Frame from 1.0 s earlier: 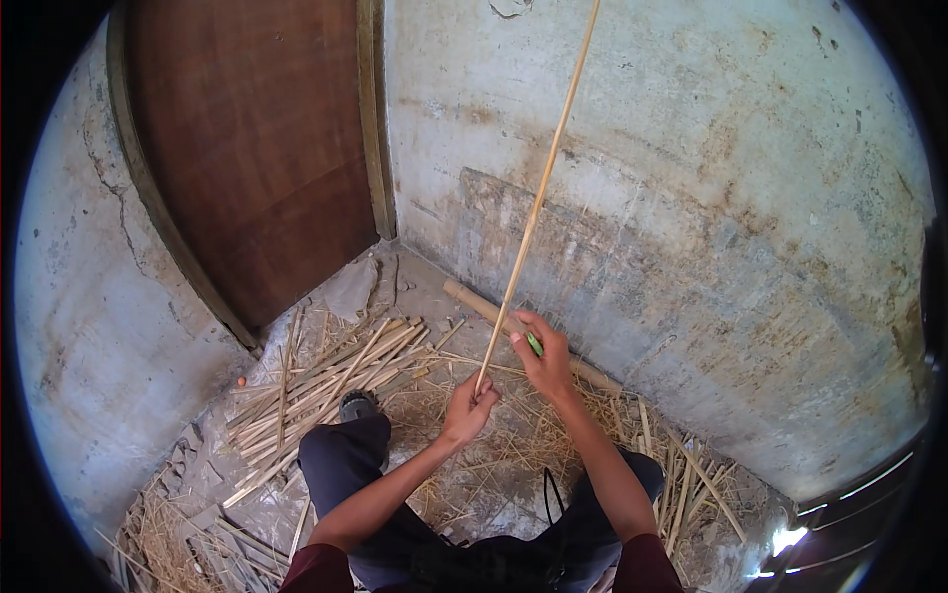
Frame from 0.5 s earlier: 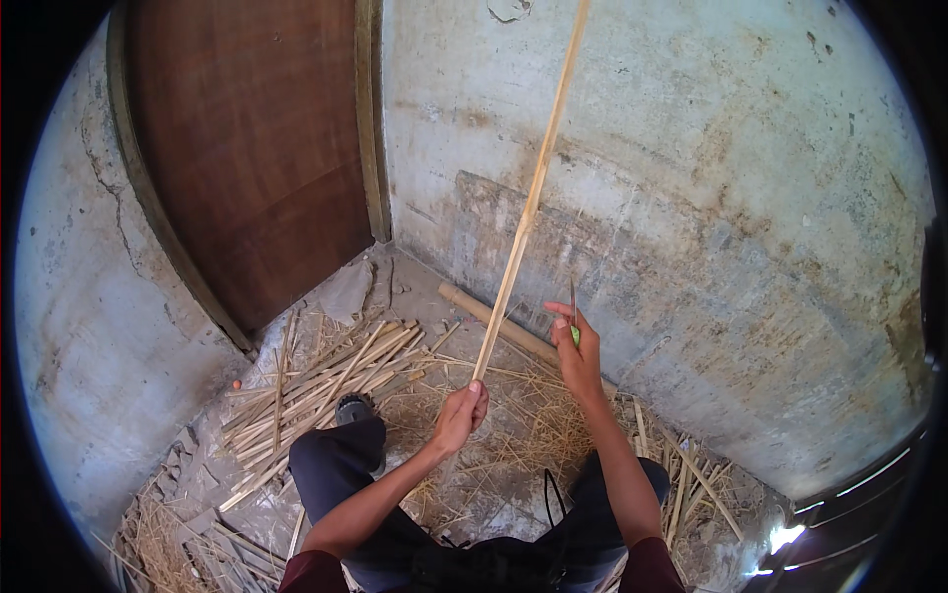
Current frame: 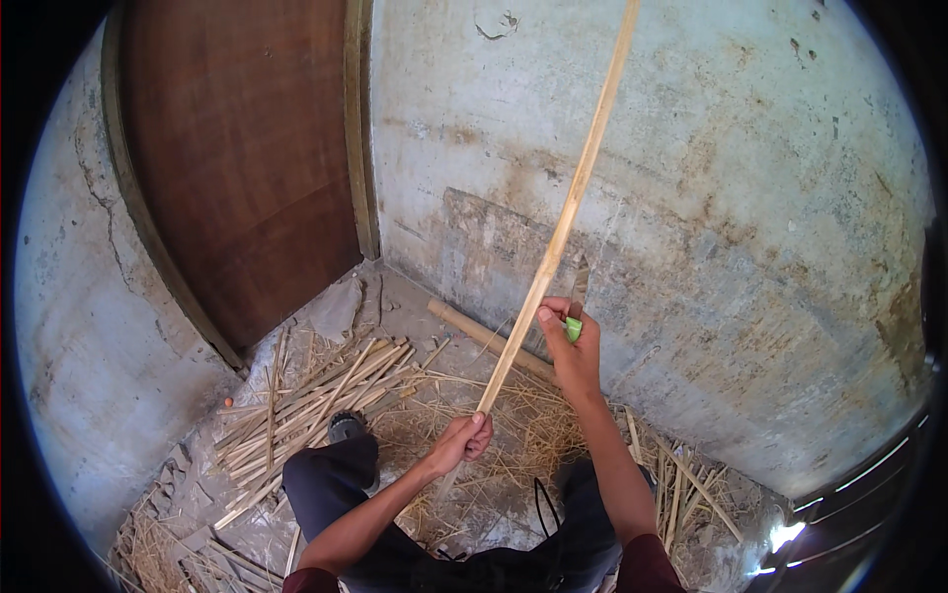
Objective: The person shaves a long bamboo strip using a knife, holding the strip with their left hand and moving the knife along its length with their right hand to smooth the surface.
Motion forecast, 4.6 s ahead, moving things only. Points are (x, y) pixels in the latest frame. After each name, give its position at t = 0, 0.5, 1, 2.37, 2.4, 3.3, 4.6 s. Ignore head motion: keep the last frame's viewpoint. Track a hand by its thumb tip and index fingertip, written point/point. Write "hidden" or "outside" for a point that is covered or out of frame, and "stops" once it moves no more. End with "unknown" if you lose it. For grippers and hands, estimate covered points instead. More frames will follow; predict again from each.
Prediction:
long bamboo strip: (563, 230) (538, 231) (498, 234) (494, 254) (494, 254) (511, 263) (530, 268)
green-handled knife: (575, 308) (534, 336) (502, 337) (466, 382) (465, 383) (502, 343) (582, 313)
left hand: (478, 410)/(474, 439) (470, 385)/(478, 400) (458, 377)/(456, 392) (453, 395)/(452, 395) (452, 395)/(451, 394) (458, 395)/(451, 405) (466, 403)/(456, 412)
right hand: (541, 312)/(534, 305) (503, 325)/(506, 328) (507, 348)/(502, 327) (478, 396)/(466, 383) (478, 398)/(465, 385) (507, 360)/(497, 349) (573, 317)/(574, 300)

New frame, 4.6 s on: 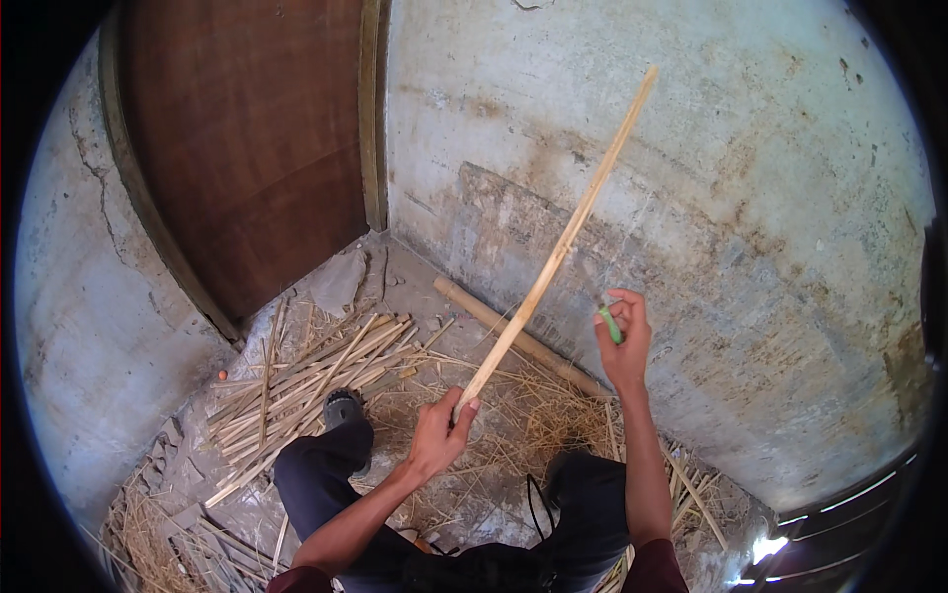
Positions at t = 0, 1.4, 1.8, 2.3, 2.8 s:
long bamboo strip: (555, 259) (585, 224) (484, 281) (457, 328) (466, 325)
green-handled knife: (607, 314) (544, 300) (467, 354) (456, 370) (462, 373)
left hand: (476, 402)/(464, 410) (462, 409)/(438, 421) (422, 448)/(414, 464) (416, 459)/(412, 474) (420, 459)/(417, 475)
right hand: (597, 317)/(600, 300) (559, 310)/(547, 302) (483, 362)/(476, 354) (469, 374)/(467, 369) (472, 383)/(468, 375)

